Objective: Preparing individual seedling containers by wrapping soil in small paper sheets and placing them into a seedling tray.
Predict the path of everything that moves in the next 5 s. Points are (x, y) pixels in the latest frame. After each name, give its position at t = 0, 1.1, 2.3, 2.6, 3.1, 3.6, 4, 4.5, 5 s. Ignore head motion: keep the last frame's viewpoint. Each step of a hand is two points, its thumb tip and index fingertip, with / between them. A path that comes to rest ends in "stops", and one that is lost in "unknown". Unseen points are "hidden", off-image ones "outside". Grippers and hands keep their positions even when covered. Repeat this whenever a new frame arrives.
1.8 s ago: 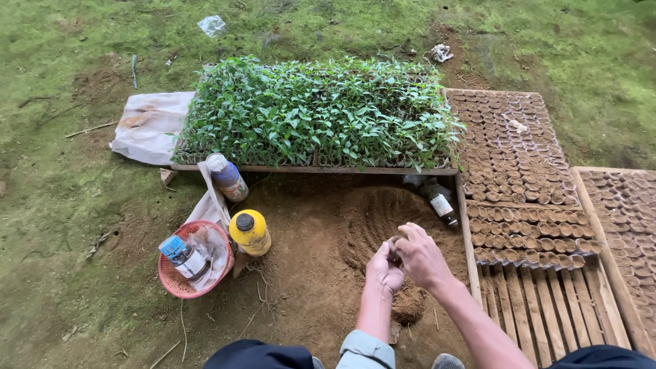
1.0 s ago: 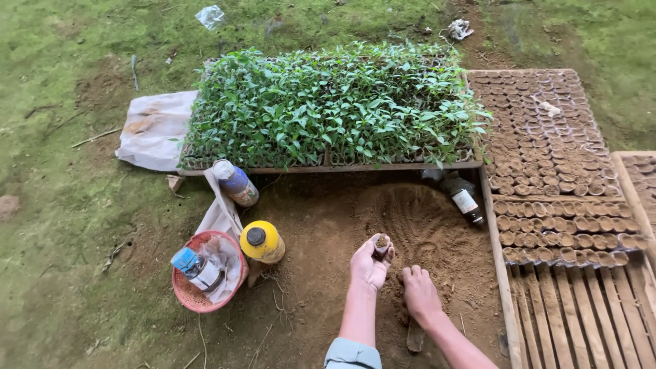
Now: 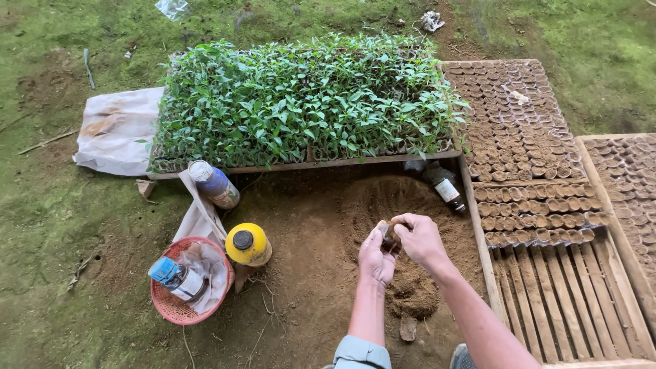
small soil-filled plastic sleeve: (391, 240) (392, 245) (399, 249) (434, 256) (541, 240) (592, 217) (587, 213) (604, 219) (604, 219)
left hand: (375, 228)/(381, 220) (379, 235)/(383, 225) (392, 237)/(398, 230) (430, 243)/(438, 239) (518, 240)/(506, 234) (549, 245)/(536, 244) (540, 244)/(535, 245) (509, 243)/(513, 243) (409, 251)/(407, 249)
right hand: (395, 231)/(387, 225) (411, 278)/(405, 277) (398, 243)/(404, 241) (431, 250)/(429, 245) (542, 243)/(540, 234) (591, 218)/(586, 213) (590, 209)/(586, 208) (592, 228)/(591, 223) (467, 265)/(464, 256)

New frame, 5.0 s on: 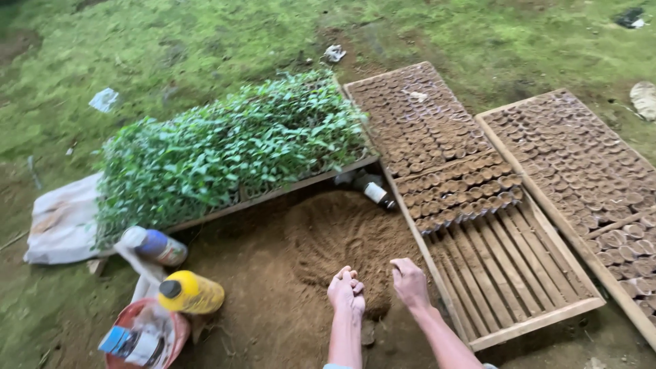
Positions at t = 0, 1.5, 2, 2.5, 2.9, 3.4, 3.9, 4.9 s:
small dark bottle with label: (375, 192) (381, 198) (374, 199) (377, 206) stops
left hand: (344, 270)/(343, 268) (299, 293)/(303, 290) (306, 280)/(311, 277) (304, 278)/(309, 274) (316, 280)/(320, 277) (336, 262)/(337, 264) (328, 265)/(331, 270) (335, 274)/(327, 263)
right hand: (395, 270)/(391, 261) (361, 196)/(350, 191) (363, 218)/(358, 217) (402, 240)/(398, 235) (393, 250)/(392, 254) (345, 270)/(345, 270) (348, 259)/(347, 260) (337, 267)/(334, 263)

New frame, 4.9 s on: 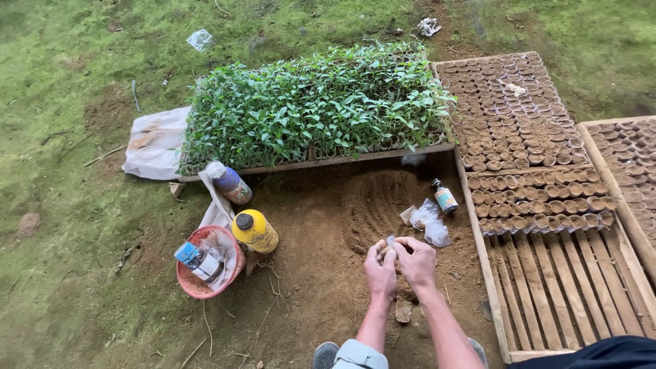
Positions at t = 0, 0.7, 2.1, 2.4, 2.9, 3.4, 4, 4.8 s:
small clear plastic sleeve for soil: (391, 243) (378, 251) (369, 244) (371, 246) (373, 241) (359, 238) (354, 231) (360, 231)
left hand: (393, 252)/(385, 240) (377, 250)/(378, 255) (373, 247)/(376, 249) (369, 247)/(372, 248) (361, 247)/(365, 248) (349, 235)/(356, 231) (343, 225)/(350, 222) (347, 226)/(350, 228)
right hand: (396, 246)/(393, 241) (396, 255)/(404, 244) (383, 253)/(372, 238) (389, 255)/(377, 244) (376, 245)/(375, 245) (378, 209)/(377, 202) (379, 218)/(379, 220) (363, 219)/(359, 215)

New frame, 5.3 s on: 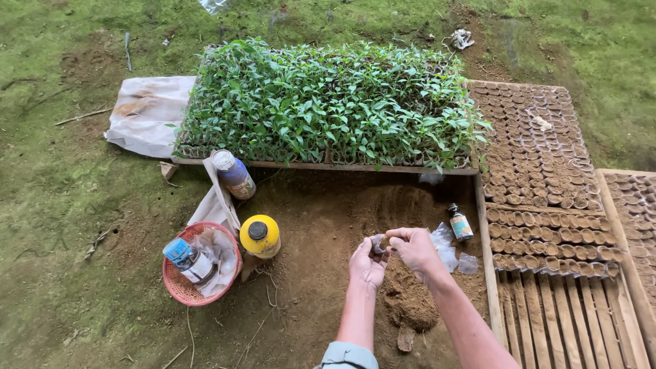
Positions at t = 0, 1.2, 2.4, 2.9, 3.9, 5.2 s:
left hand: (365, 236)/(368, 238) (359, 240)/(369, 237) (368, 236)/(374, 235) (368, 237)/(374, 238) (360, 232)/(376, 225) (370, 236)/(379, 228)
right hand: (393, 241)/(386, 232) (396, 243)/(386, 251) (396, 239)/(389, 231) (397, 243)/(386, 238) (376, 244)/(380, 225) (397, 239)/(385, 232)

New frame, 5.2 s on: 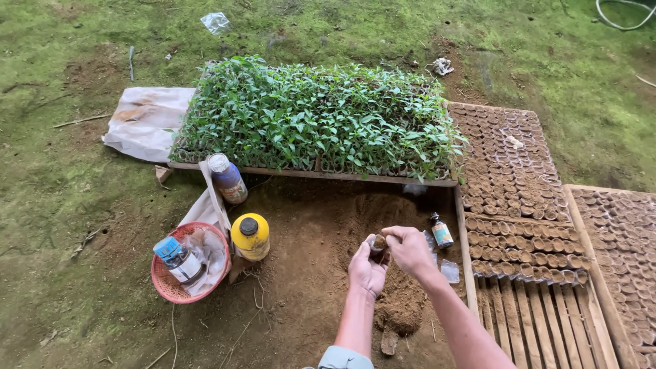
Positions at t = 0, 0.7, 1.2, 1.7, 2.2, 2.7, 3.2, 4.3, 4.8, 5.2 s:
small clear plastic sleeve for soil: (378, 248) (371, 250) (370, 251) (378, 254) (381, 251) (432, 208) (490, 252) (522, 263) (509, 263) (519, 268)
left hand: (363, 242)/(371, 235) (354, 244)/(367, 242) (354, 245)/(363, 239) (362, 243)/(369, 236) (365, 243)/(377, 238) (413, 200)/(425, 212) (476, 234)/(493, 240) (491, 270)/(483, 261) (486, 276)/(479, 263) (468, 275)/(464, 267)
right hand: (389, 242)/(377, 235) (385, 263)/(380, 248) (382, 267)/(380, 262) (389, 242)/(388, 234) (377, 245)/(385, 239) (426, 202)/(433, 209) (479, 243)/(476, 238) (513, 263)/(506, 258) (498, 262)/(493, 259) (514, 265)/(515, 261)

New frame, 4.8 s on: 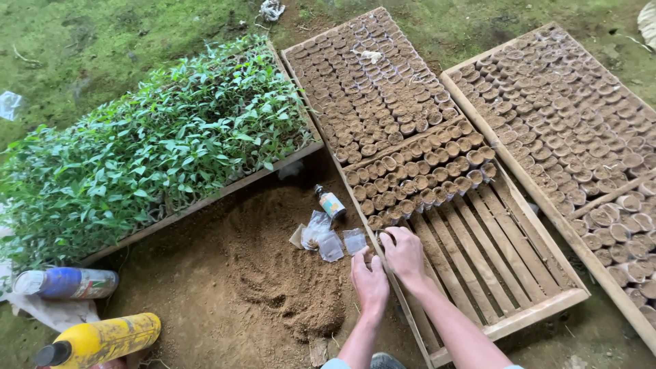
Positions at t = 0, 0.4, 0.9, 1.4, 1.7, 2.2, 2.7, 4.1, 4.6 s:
bunch of clear plastic sleeves: (318, 234) (318, 234) (318, 234) (318, 234) (318, 234) (318, 234) (318, 234) (334, 235) (343, 238)
flat clear plastic sleeve: (355, 241) (355, 241) (365, 248) (338, 266) (329, 268) (333, 270) (352, 288) stops
left hand: (376, 259)/(369, 246) (358, 268)/(354, 259) (319, 285)/(321, 276) (322, 272)/(324, 266) (314, 276)/(310, 269) (312, 277)/(302, 265) (320, 277)/(309, 265) (328, 248)/(335, 246) (326, 231)/(328, 233)
right hand: (385, 236)/(383, 233) (394, 237)/(398, 229) (364, 255)/(364, 258) (335, 278)/(332, 270) (329, 275)/(325, 268) (340, 264)/(338, 261) (328, 266)/(331, 269) (348, 245)/(346, 230) (336, 222)/(324, 214)

